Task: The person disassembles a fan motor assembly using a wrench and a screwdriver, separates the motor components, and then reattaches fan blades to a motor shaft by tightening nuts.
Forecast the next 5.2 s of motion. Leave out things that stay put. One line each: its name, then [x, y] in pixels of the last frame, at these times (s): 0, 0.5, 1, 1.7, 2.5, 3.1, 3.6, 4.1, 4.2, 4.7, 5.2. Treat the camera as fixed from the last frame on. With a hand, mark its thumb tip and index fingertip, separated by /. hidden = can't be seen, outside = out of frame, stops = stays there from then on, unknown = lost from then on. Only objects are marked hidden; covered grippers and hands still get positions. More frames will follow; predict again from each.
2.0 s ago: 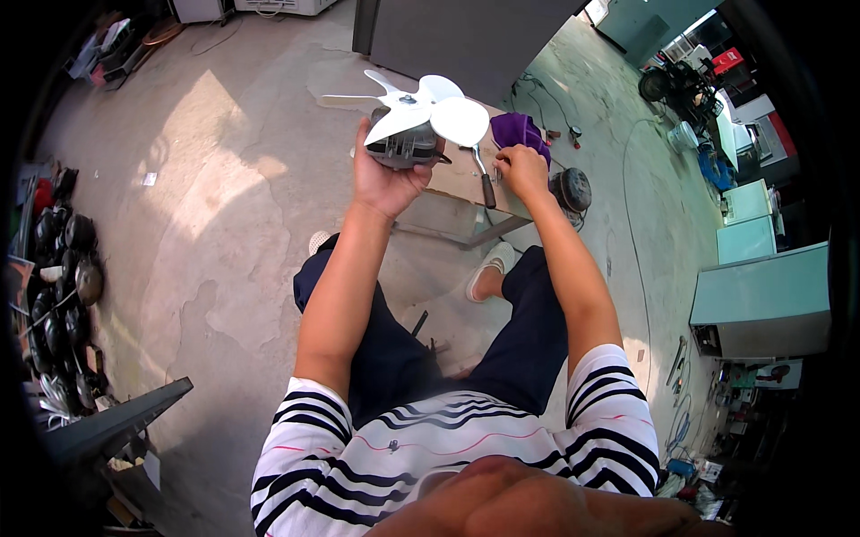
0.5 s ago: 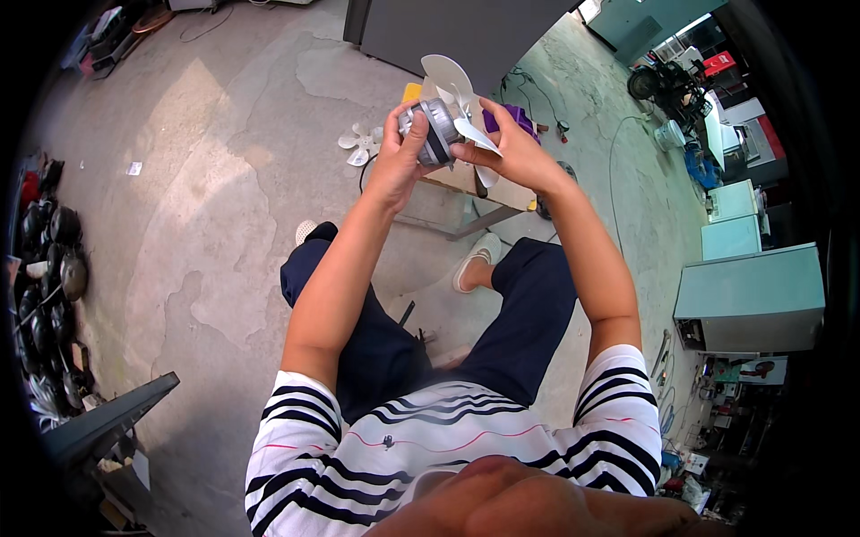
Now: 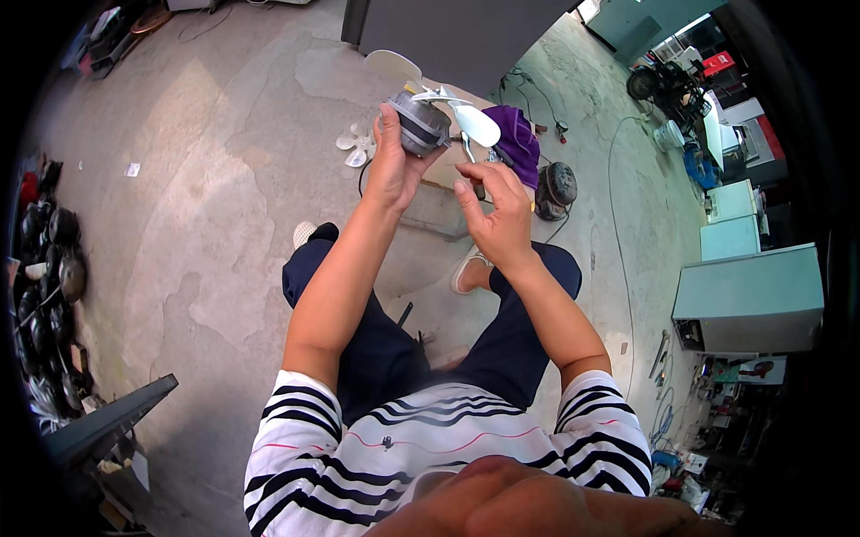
white five-blade fan: [438, 97] [454, 103] [463, 104] [469, 105] [565, 96] [554, 107] [564, 110] [550, 108] [548, 107] [543, 105] [539, 115]
gray motor cover with rotor: [425, 117] [433, 120] [439, 121] [444, 117] [542, 117] [536, 123] [547, 130] [538, 132] [537, 131] [531, 131] [522, 126]
blue motor stator with black cable: [415, 137] [419, 133] [415, 131] [417, 132] [412, 117] [443, 115] [469, 133] [490, 134] [490, 135] [489, 133] [480, 128]
left hand: [380, 106]/[410, 100] [394, 112]/[437, 105] [400, 117]/[420, 101] [403, 113]/[423, 99] [351, 101]/[404, 100] [365, 111]/[393, 113] [399, 127]/[416, 131] [415, 138]/[426, 158] [414, 142]/[425, 169] [405, 155]/[421, 179] [404, 159]/[414, 177]
right hand: [454, 197]/[474, 158] [435, 134]/[467, 108] [433, 131]/[471, 105] [444, 128]/[482, 104] [561, 121]/[547, 110] [556, 131]/[546, 115] [567, 136]/[557, 124] [567, 135]/[541, 124] [566, 134]/[539, 123] [558, 130]/[534, 121] [541, 133]/[534, 116]

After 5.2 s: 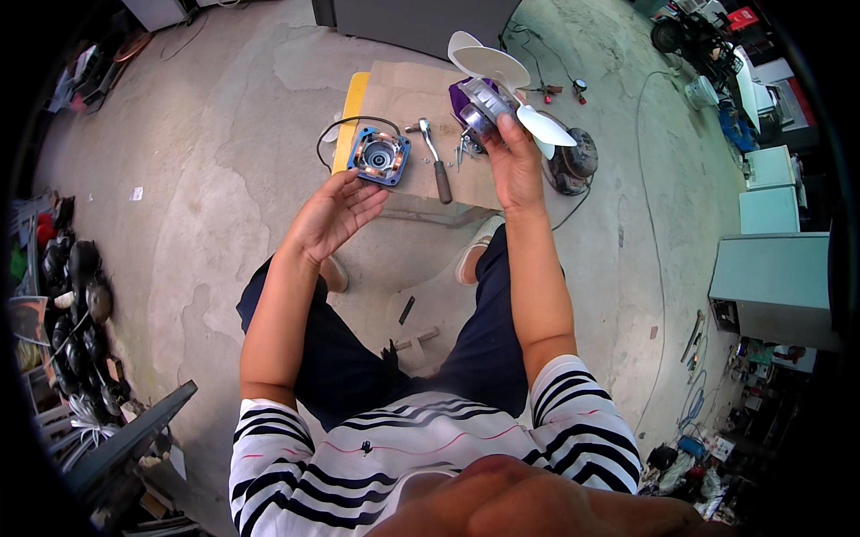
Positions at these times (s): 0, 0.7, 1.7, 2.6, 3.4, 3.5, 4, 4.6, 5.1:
white five-blade fan: [507, 89] [490, 88] [434, 107] [401, 84] [368, 80] [368, 80] [363, 76] [381, 76] [393, 83]
gray motor cover with rotor: [485, 107] [472, 110] [424, 126] [398, 116] [372, 111] [371, 112] [371, 106] [383, 107] [391, 114]
left hand: [350, 169]/[374, 182] [388, 174]/[409, 175] [402, 134]/[428, 147] [370, 120]/[405, 132] [348, 114]/[381, 125] [349, 116]/[381, 125] [354, 115]/[382, 124] [360, 115]/[390, 124] [368, 120]/[396, 127]
right hand: [506, 116]/[506, 89] [490, 118]/[487, 94] [440, 128]/[431, 112] [467, 119]/[445, 108] [479, 142]/[491, 138] [479, 140]/[493, 137] [521, 116]/[525, 112] [521, 119]/[523, 109] [543, 114]/[535, 106]

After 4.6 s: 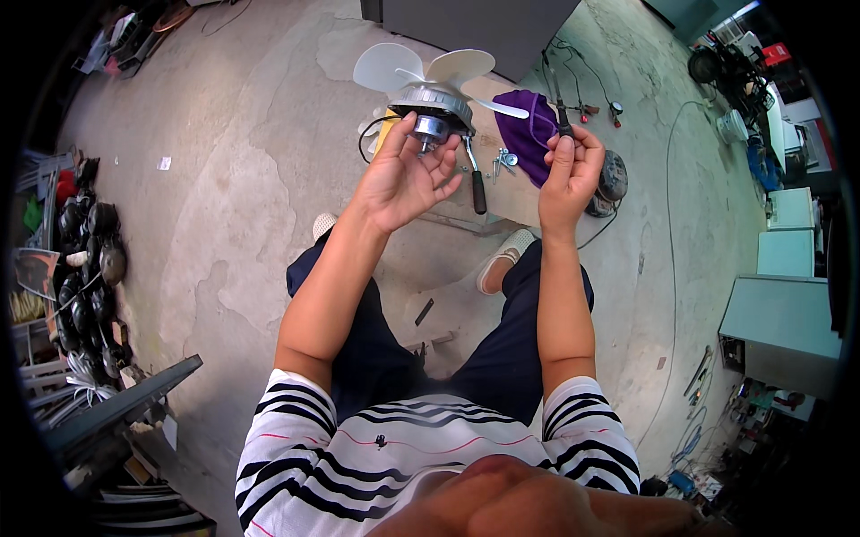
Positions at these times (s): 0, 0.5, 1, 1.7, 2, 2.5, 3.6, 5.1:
white five-blade fan: [433, 78] [444, 86] [455, 132] [454, 156] [443, 145] [438, 140] [432, 147] [468, 127]
gray motor cover with rotor: [431, 109] [439, 117] [414, 128] [417, 146] [413, 136] [406, 135] [400, 141] [442, 122]
black-handled screwdriver: [563, 119] [568, 123] [574, 155] [538, 164] [516, 154] [484, 163] [491, 164] [534, 129]
hub screw with round washer: hidden hidden [458, 129] [459, 155] [449, 145] hidden [436, 149] [475, 126]
left hand: [409, 115]/[437, 127] [416, 121]/[442, 131] [409, 124]/[443, 127] [424, 148]/[439, 143] [409, 138]/[426, 138] [401, 133]/[405, 124] [413, 139]/[417, 134] [441, 118]/[454, 126]
right hand: [564, 139]/[567, 129] [586, 136]/[578, 127] [599, 162]/[586, 145] [555, 168]/[553, 154] [537, 158]/[530, 148] [504, 163]/[483, 167] [503, 165]/[501, 154] [557, 133]/[561, 115]

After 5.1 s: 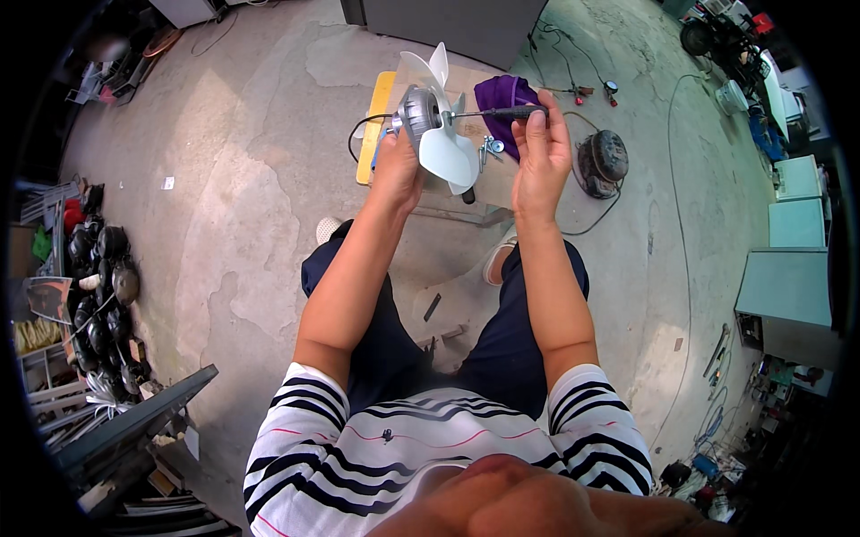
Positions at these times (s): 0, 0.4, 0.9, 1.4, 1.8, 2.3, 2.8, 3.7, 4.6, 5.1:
white five-blade fan: [445, 118] [453, 122] [461, 117] [480, 116] [483, 112] [475, 118] [467, 116] [462, 119] [479, 130] [475, 129]
gray motor cover with rotor: [418, 117] [426, 121] [434, 118] [454, 120] [458, 119] [451, 122] [440, 120] [431, 115] [451, 123] [447, 123]
black-handled screwdriver: [511, 113] [515, 114] [522, 111] [535, 114] [541, 108] [534, 114] [530, 110] [530, 107] [518, 141] [518, 140]
hub screw with round washer: [451, 117] [457, 122] [465, 117] hidden hidden hidden [471, 115] [467, 116] [483, 129] [483, 126]
left hand: [416, 113]/[432, 119] [424, 113]/[435, 117] [435, 113]/[443, 116] [453, 112]/[465, 116] [453, 109]/[466, 114] [448, 111]/[464, 116] [440, 112]/[452, 116] [445, 126]/[457, 119] [453, 125]/[469, 132] [450, 124]/[468, 130]
right hand: [534, 114]/[538, 96] [537, 112]/[541, 94] [548, 113]/[552, 93] [557, 115]/[566, 96] [558, 112]/[567, 92] [553, 113]/[566, 94] [554, 113]/[562, 92] [539, 112]/[558, 87] [487, 129]/[492, 130] [488, 130]/[487, 124]

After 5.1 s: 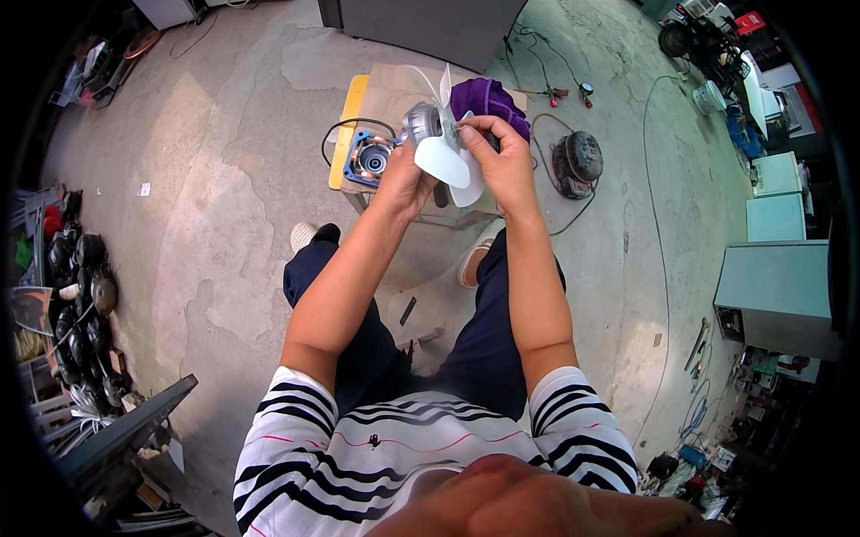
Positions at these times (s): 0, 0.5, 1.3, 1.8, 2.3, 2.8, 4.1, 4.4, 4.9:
white five-blade fan: [449, 132] [448, 131] [449, 133] [429, 128] [410, 123] [394, 116] [411, 95] stops
gray motor cover with rotor: [421, 126] [419, 125] [420, 125] [403, 118] [381, 116] [359, 116] [222, 137] [203, 158] [216, 179]
black-handled screwdriver: [492, 142] [491, 143] [494, 167] [502, 159] [494, 163] [477, 184] [497, 142] [480, 159] [480, 159]
hub screw with round washer: [457, 129] [458, 127] [476, 116] [497, 107] [460, 135] [460, 135] [460, 135] hidden hidden
left hand: [424, 128]/[441, 133] [423, 127]/[440, 131] [419, 124]/[437, 131] [402, 123]/[418, 125] [394, 130]/[400, 122] [378, 131]/[387, 119] [208, 134]/[227, 118] [188, 157]/[205, 138] [203, 178]/[222, 166]
right hand: [461, 133]/[460, 127] [462, 132]/[461, 125] [487, 125]/[476, 119] [506, 119]/[492, 113] [492, 124]/[487, 122] [447, 155]/[439, 162] [481, 129]/[485, 122] [469, 129]/[478, 113] [285, 205]/[287, 207]

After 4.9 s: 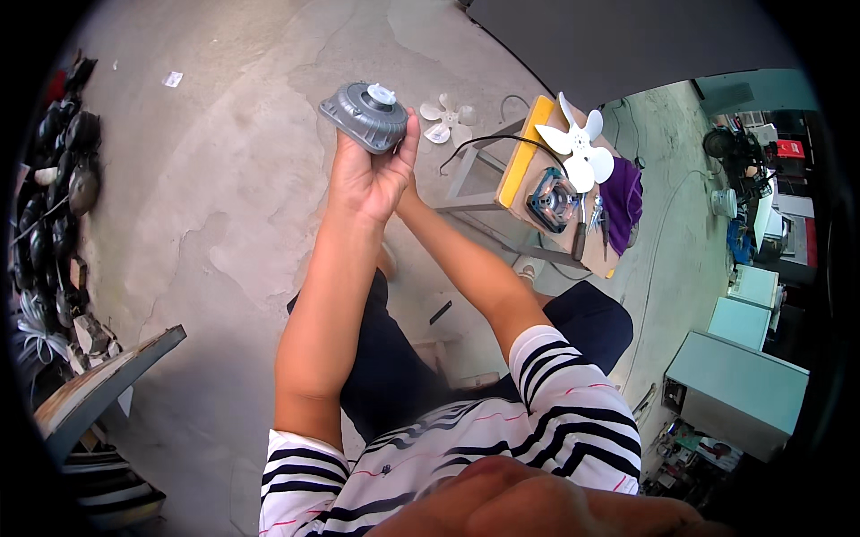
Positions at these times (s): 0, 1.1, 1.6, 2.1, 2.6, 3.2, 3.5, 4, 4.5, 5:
gray motor cover with rotor: [368, 114] [355, 135] [387, 85] [336, 72] [430, 128] [552, 217] [530, 225] [518, 225] [521, 229] [525, 230]
translucent fan blade with blue marking: [447, 119] [433, 101] [443, 127] [400, 107] [555, 159] [605, 242] [572, 256] [560, 257] [567, 264] [571, 266]
left hand: [351, 102]/[384, 102] [341, 126]/[368, 119] [375, 74]/[400, 72] [327, 62]/[354, 54] [411, 117]/[436, 114] [562, 248]/[577, 238] [536, 251]/[552, 234] [543, 255]/[556, 229] [543, 249]/[560, 229] [537, 245]/[556, 223]
right hand: [375, 165]/[375, 167] [423, 123]/[420, 129] [432, 154]/[429, 158] [413, 154]/[410, 155] [534, 240]/[530, 235] [594, 306]/[584, 302] [578, 317]/[566, 319] [573, 327]/[562, 329] [574, 330]/[564, 334] [568, 333]/[557, 339]

